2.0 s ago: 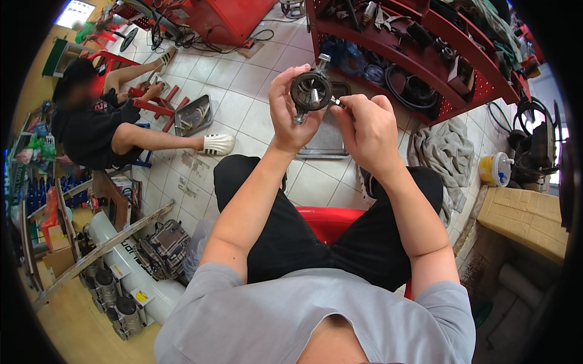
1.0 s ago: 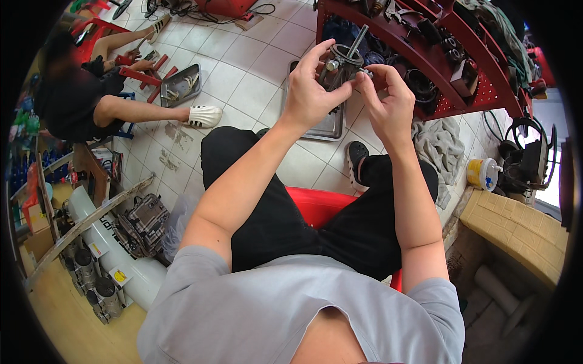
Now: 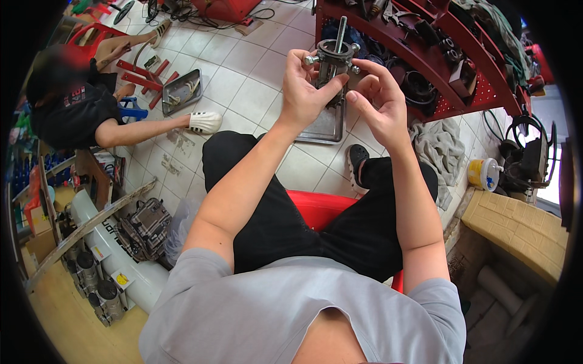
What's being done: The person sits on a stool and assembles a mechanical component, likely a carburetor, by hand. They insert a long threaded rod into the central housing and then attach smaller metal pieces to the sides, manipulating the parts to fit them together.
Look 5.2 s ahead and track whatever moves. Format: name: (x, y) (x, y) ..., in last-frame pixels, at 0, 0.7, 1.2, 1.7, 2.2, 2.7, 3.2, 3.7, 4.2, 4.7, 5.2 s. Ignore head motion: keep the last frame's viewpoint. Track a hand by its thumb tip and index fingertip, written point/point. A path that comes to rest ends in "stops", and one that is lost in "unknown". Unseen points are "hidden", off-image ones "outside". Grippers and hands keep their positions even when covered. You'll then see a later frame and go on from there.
left hand: (344, 78)/(317, 60) (341, 78)/(315, 61) (344, 80)/(315, 63) (347, 86)/(317, 69) (347, 88)/(320, 75) (345, 78)/(315, 68) (345, 81)/(317, 70) (345, 79)/(315, 66) (335, 68)/(313, 58) (332, 64)/(330, 58) (327, 61)/(341, 71)
right hand: (348, 92)/(352, 65) (352, 82)/(356, 67) (356, 78)/(358, 71) (357, 78)/(362, 70) (361, 77)/(365, 73) (356, 82)/(362, 72) (356, 85)/(360, 70) (354, 82)/(358, 72) (352, 75)/(351, 68) (327, 102)/(329, 84) (323, 103)/(340, 71)

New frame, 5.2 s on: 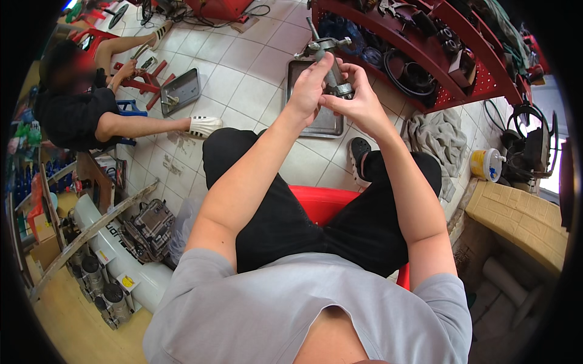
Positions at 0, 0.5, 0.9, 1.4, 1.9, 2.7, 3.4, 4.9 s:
metal puller housing with threaded rod and side bolts: (332, 69) (313, 64) (325, 66) (322, 64) (323, 65) (322, 70) (303, 65) (282, 61)
left hand: (324, 54)/(340, 64) (285, 43)/(323, 52) (305, 46)/(340, 56) (304, 46)/(334, 52) (294, 41)/(344, 51) (342, 67)/(329, 65) (311, 63)/(310, 57) (284, 57)/(287, 53)
right hand: (322, 96)/(338, 64) (322, 99)/(321, 111) (320, 105)/(333, 126) (321, 100)/(333, 115) (319, 103)/(338, 118) (319, 102)/(327, 112) (314, 128)/(319, 125) (298, 135)/(299, 134)

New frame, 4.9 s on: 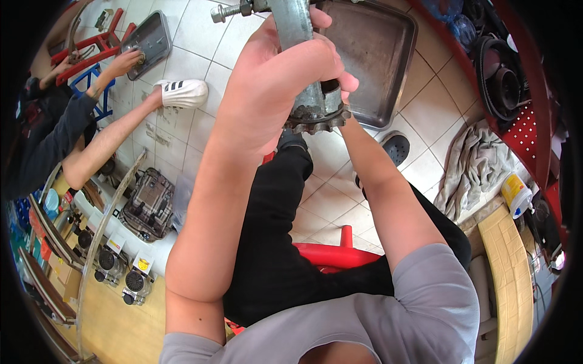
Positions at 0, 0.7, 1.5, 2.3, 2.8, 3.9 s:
metal puller housing with threaded rod and side bolts: (305, 59) (307, 63) (311, 58) (407, 247) (398, 280) (424, 247)
small metal bolt: hidden hidden hidden (482, 251) (437, 293) (469, 234)
left hand: (312, 59)/(321, 23) (311, 52)/(321, 20) (335, 54)/(335, 22) (464, 264)/(467, 231) (429, 289)/(453, 274) (462, 251)/(464, 234)
right hand: (320, 98)/(321, 95) (315, 97)/(315, 93) (313, 103)/(313, 99) (469, 266)/(489, 238) (420, 311)/(441, 295) (474, 250)/(476, 219)

